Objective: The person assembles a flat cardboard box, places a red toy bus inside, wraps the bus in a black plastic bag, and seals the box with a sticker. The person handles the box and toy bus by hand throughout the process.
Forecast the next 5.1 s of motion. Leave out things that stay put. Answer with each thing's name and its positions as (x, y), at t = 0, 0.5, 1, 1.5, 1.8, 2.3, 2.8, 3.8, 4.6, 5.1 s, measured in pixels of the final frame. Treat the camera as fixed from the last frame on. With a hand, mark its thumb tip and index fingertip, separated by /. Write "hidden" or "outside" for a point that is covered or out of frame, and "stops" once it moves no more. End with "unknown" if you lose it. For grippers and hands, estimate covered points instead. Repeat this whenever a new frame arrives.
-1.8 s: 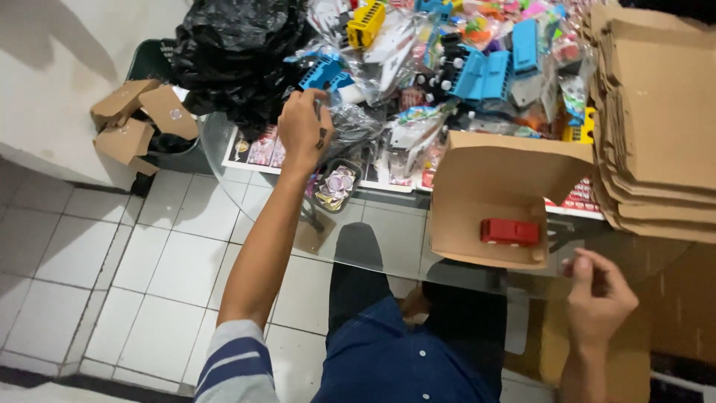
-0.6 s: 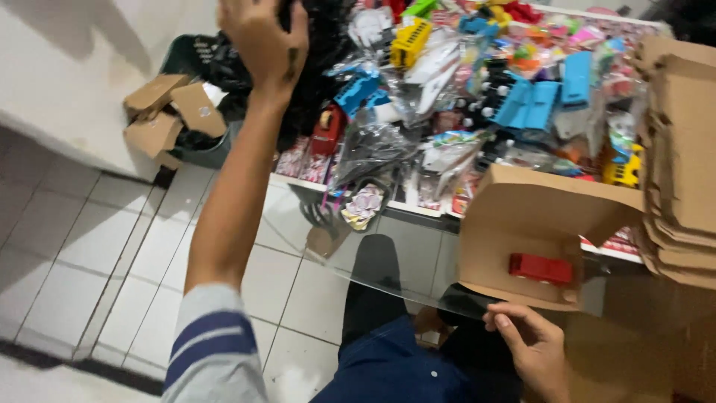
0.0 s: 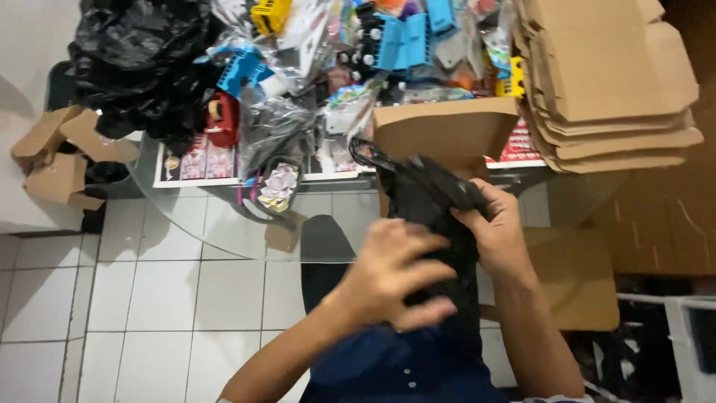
red toy bus: (458, 196) (458, 196) (458, 196) (460, 195) (458, 179) (441, 277) (424, 248) (418, 255) hidden hidden
small black plastic bag: (431, 218) (457, 275) (464, 261) (480, 286) (491, 320) (464, 313) (451, 252) (436, 266) (469, 286) (465, 272)
left hand: (448, 295)/(439, 269) (444, 208)/(436, 199) (414, 256)/(420, 214) (448, 202)/(454, 181) (445, 198)/(447, 175) (444, 319)/(448, 243) (409, 262)/(422, 231) (401, 278)/(400, 238) (463, 278)/(455, 260) (524, 314)/(491, 273)
right hand: (452, 205)/(450, 203) (486, 251)/(492, 239) (521, 240)/(529, 243) (537, 291)/(532, 269) (557, 295)/(550, 275) (489, 233)/(482, 222) (512, 224)/(500, 242) (534, 304)/(529, 326) (545, 288)/(553, 272) (440, 256)/(451, 141)

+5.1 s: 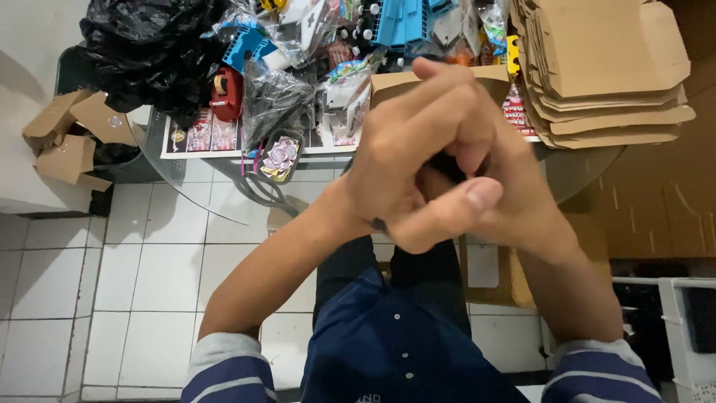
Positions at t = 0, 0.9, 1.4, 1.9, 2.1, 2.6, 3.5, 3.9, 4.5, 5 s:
small black plastic bag: (439, 179) (416, 126) (408, 124) (398, 128) (403, 128) (405, 135) (446, 198) (443, 203) (426, 186) (432, 182)
left hand: (479, 182)/(458, 166) (413, 178)/(393, 194) (438, 208)/(419, 156) (431, 196)/(422, 163) (417, 178)/(409, 166) (396, 177)/(410, 181) (408, 183)/(438, 165) (439, 212)/(447, 170) (400, 193)/(410, 142) (383, 186)/(411, 147)
right hand: (421, 179)/(431, 70) (549, 130)/(612, 74) (479, 147)/(460, 171) (447, 180)/(441, 164) (432, 187)/(431, 173) (435, 186)/(420, 169) (419, 201)/(412, 186) (449, 179)/(435, 157) (444, 224)/(423, 218) (441, 202)/(426, 202)

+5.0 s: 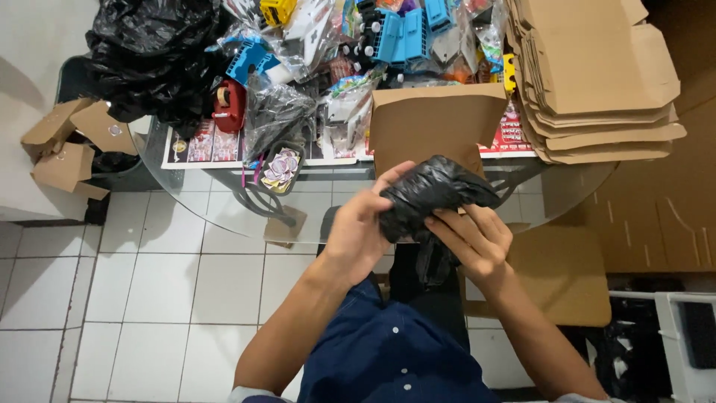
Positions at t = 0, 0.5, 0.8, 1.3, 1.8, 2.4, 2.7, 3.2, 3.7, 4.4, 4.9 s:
small black plastic bag: (431, 199) (409, 168) (411, 166) (450, 211) (428, 202) (429, 171) (431, 169) (430, 169) (415, 166) (420, 177) (420, 177)
left hand: (383, 204)/(410, 165) (388, 168)/(384, 135) (396, 175)/(385, 135) (444, 226)/(428, 195) (420, 189)/(413, 162) (419, 159)/(409, 161) (418, 178)/(416, 159) (411, 183)/(417, 161) (285, 167)/(285, 154) (273, 174)/(265, 173) (278, 158)/(273, 157)
right hand: (440, 219)/(425, 219) (448, 222)/(440, 209) (476, 229)/(476, 195) (480, 159)/(421, 174) (432, 177)/(424, 183) (428, 186)/(423, 158) (425, 181)/(418, 156) (425, 183)/(423, 158) (418, 186)/(414, 145) (446, 179)/(460, 150) (471, 189)/(478, 165)

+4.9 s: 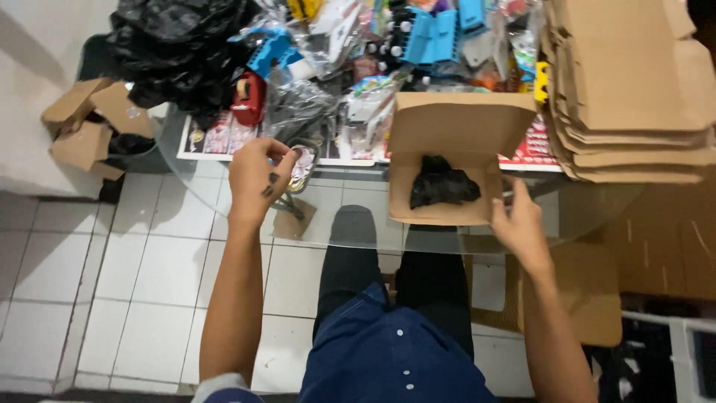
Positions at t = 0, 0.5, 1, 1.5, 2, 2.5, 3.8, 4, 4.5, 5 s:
brown cardboard box with lid: (453, 157) (453, 157) (453, 157) (459, 159) (458, 189) (449, 190) (448, 185) (448, 182) (446, 184) (438, 195)
small round-logo sticker: (293, 154) (440, 180) (434, 184) (434, 178) hidden hidden hidden hidden hidden hidden
left hand: (298, 156)/(293, 155) (435, 179)/(431, 182) (424, 180)/(416, 175) (401, 139)/(390, 115) (386, 188)/(398, 161) (390, 216)/(382, 180) (390, 206)/(386, 168) (390, 199)/(387, 163) (389, 202)/(387, 165) (406, 211)/(396, 162)
right hand: (495, 201)/(504, 178) (462, 195)/(463, 176) (441, 193)/(440, 189) (526, 152)/(536, 151) (525, 200)/(509, 160) (494, 230)/(497, 183) (491, 224)/(501, 178) (491, 218)/(503, 175) (483, 220)/(501, 183) (469, 220)/(472, 187)

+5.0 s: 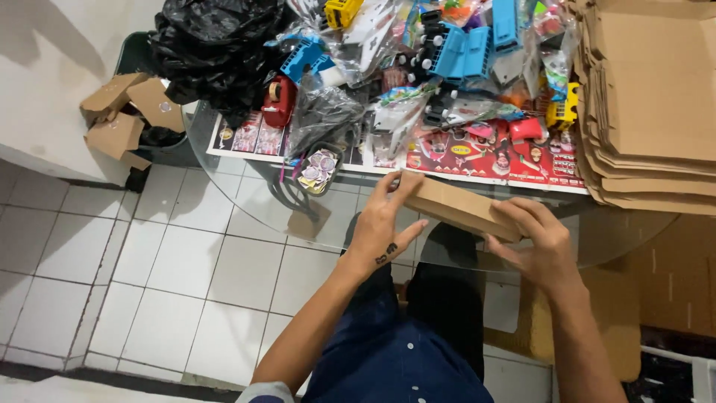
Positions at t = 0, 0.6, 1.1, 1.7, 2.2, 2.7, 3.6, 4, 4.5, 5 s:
piece of clear tape: hidden hidden hidden hidden hidden hidden hidden hidden (271, 136) (437, 206)
left hand: (425, 221)/(419, 171) (351, 172)/(346, 157) (256, 100)/(258, 115) (269, 99)/(269, 114) (266, 103)/(271, 116) (262, 107)/(273, 117) (267, 112)/(273, 120) (269, 120)/(270, 122) (271, 127)/(272, 128) (442, 206)/(440, 188)
right hand: (488, 235)/(494, 203) (488, 229)/(483, 207) (487, 231)/(483, 213) (488, 233)/(485, 213) (487, 233)/(484, 215) (486, 233)/(483, 213) (485, 234)/(482, 212) (484, 229)/(480, 211) (487, 228)/(485, 209) (488, 229)/(489, 214)

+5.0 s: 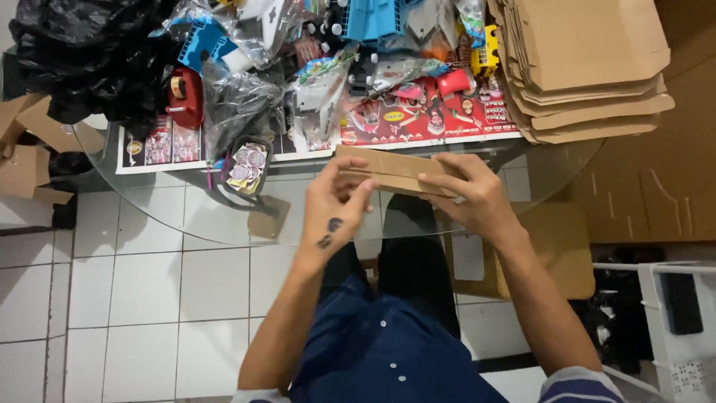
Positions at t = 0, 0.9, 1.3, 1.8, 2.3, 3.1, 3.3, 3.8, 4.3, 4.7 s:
piece of clear tape: (367, 179) (389, 173) (391, 180) (397, 175) (402, 177) (386, 172) stops
left hand: (371, 178)/(366, 159) (394, 175)/(389, 183) (391, 176)/(388, 188) (394, 176)/(391, 188) (404, 181)/(396, 178) (394, 179)/(396, 189) (390, 180)/(391, 191) (395, 180)/(399, 190) (398, 179)/(402, 188) (400, 175)/(403, 190)
right hand: (426, 191)/(423, 176) (421, 193)/(420, 174) (406, 181)/(408, 168) (407, 172)/(407, 167) (416, 166)/(414, 170) (406, 188)/(407, 159) (408, 196)/(407, 158) (407, 187)/(410, 172) (408, 188)/(413, 177) (408, 189)/(414, 177)

